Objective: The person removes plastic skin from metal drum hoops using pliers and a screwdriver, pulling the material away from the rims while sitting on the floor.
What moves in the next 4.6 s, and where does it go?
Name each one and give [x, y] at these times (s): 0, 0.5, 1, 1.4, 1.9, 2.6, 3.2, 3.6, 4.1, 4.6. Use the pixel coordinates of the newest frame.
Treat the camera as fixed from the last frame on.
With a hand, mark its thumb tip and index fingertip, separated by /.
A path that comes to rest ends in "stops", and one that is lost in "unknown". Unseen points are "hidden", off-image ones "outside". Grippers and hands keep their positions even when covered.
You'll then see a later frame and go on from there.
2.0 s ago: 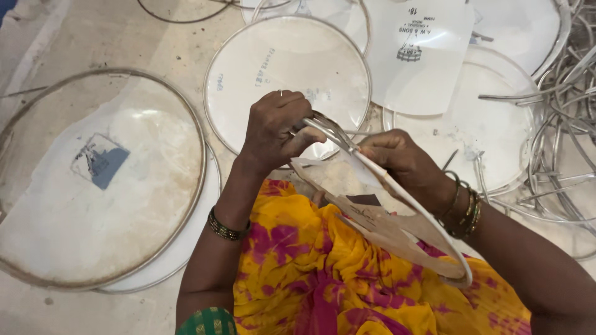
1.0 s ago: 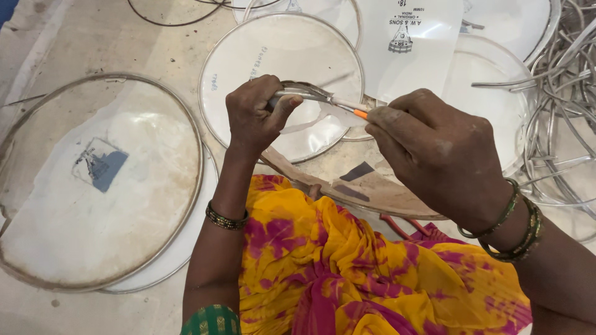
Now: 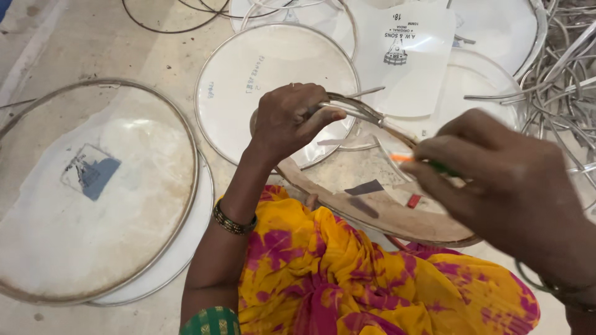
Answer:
torn drumhead with metal hoop: [371, 172] [367, 164] [366, 165] [369, 166] [369, 170] [368, 192] [375, 197] [387, 147] [387, 88] [394, 104]
green and orange screwdriver: [421, 163] [418, 136] [414, 133] [414, 132] [433, 140] [400, 154] [380, 133] [355, 86] [345, 114] hidden
left hand: [346, 113]/[317, 112] [339, 107]/[311, 112] [339, 106]/[307, 115] [348, 120]/[314, 118] [358, 138]/[326, 120] [338, 143]/[312, 130] [323, 141]/[302, 125] [306, 113]/[291, 112] [323, 145]/[322, 143] [410, 113]/[395, 53]
right hand: [410, 169]/[422, 156] [413, 144]/[425, 135] [405, 139]/[420, 130] [400, 140]/[415, 129] [409, 150]/[428, 140] [405, 130]/[390, 160] [380, 137]/[376, 140] [367, 87]/[377, 82] [355, 110]/[358, 108] [352, 178]/[351, 172]

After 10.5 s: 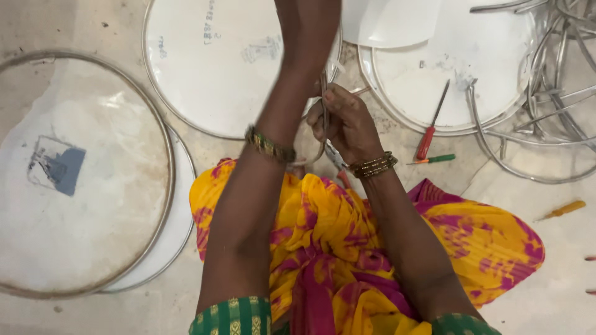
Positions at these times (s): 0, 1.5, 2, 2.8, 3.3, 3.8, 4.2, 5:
torn drumhead with metal hoop: [321, 56] [289, 9] [289, 6] outside outside outside outside outside
left hand: outside/[330, 2] outside outside outside outside outside outside outside
right hand: [334, 94]/[322, 106] [312, 124]/[298, 141] [318, 127]/[286, 127] [313, 61]/[309, 77] [315, 47]/[307, 61] [328, 48]/[320, 58] [334, 46]/[323, 54] [315, 103]/[306, 119]

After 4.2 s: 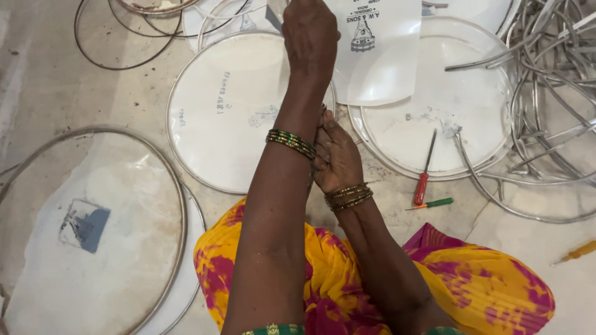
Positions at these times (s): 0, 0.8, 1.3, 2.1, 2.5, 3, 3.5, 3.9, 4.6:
torn drumhead with metal hoop: [303, 51] [284, 44] [241, 58] [274, 70] [257, 64] [172, 91] [161, 102] [197, 120] [249, 131]
left hand: [317, 7]/[322, 15] outside [191, 75]/[184, 57] [247, 92]/[256, 76] [235, 85]/[244, 73] [145, 82]/[143, 59] [160, 82]/[167, 61] [203, 89]/[203, 62] [243, 82]/[227, 56]
right hand: [330, 113]/[321, 120] [315, 160]/[308, 174] [284, 177]/[265, 194] [303, 163]/[283, 178] [321, 222]/[322, 218] [377, 171]/[360, 164] unknown

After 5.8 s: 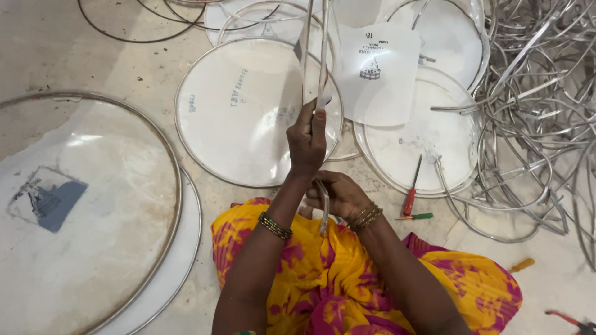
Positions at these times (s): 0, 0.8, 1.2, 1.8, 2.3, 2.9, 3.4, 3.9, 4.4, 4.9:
torn drumhead with metal hoop: [315, 79] [281, 111] [267, 177] [258, 155] [252, 138] [208, 142] [251, 79] [267, 103] [270, 114] [302, 107]
red-handled combination pliers: [349, 218] [349, 218] [349, 218] [349, 218] [331, 218] [321, 211] [361, 181] [328, 199] [301, 196] [313, 203]
left hand: [320, 109]/[323, 95] [388, 133]/[359, 107] [407, 192]/[384, 178] [364, 157]/[340, 154] [239, 87]/[211, 63] [159, 57]/[162, 50] [228, 70]/[182, 26] [229, 88]/[199, 48] [237, 104]/[208, 68] [285, 84]/[269, 60]
right hand: [317, 170]/[311, 178] [400, 175]/[400, 177] [385, 204]/[387, 200] [408, 212]/[403, 207] [329, 229]/[338, 227] [323, 229]/[328, 223] [357, 193]/[346, 179] [345, 212]/[327, 220] [320, 207]/[311, 219] [318, 212]/[305, 210]

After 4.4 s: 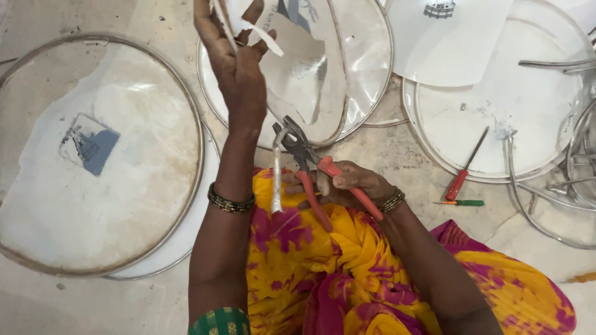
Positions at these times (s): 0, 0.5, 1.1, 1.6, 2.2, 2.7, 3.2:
torn drumhead with metal hoop: [289, 61] [328, 51] [357, 37] [361, 25] [334, 15] [342, 32] [348, 36]
red-handled combination pliers: [317, 167] [334, 174] [360, 161] [362, 156] [324, 184] [325, 167] [335, 165]
left hand: [248, 48]/[206, 0] [305, 19]/outside outside outside outside outside [341, 9]/outside
right hand: [339, 182]/[328, 194] [339, 185]/[325, 179] [354, 157]/[339, 151] [355, 159]/[343, 150] [317, 193]/[308, 186] [320, 188]/[301, 144] [332, 161]/[314, 162]

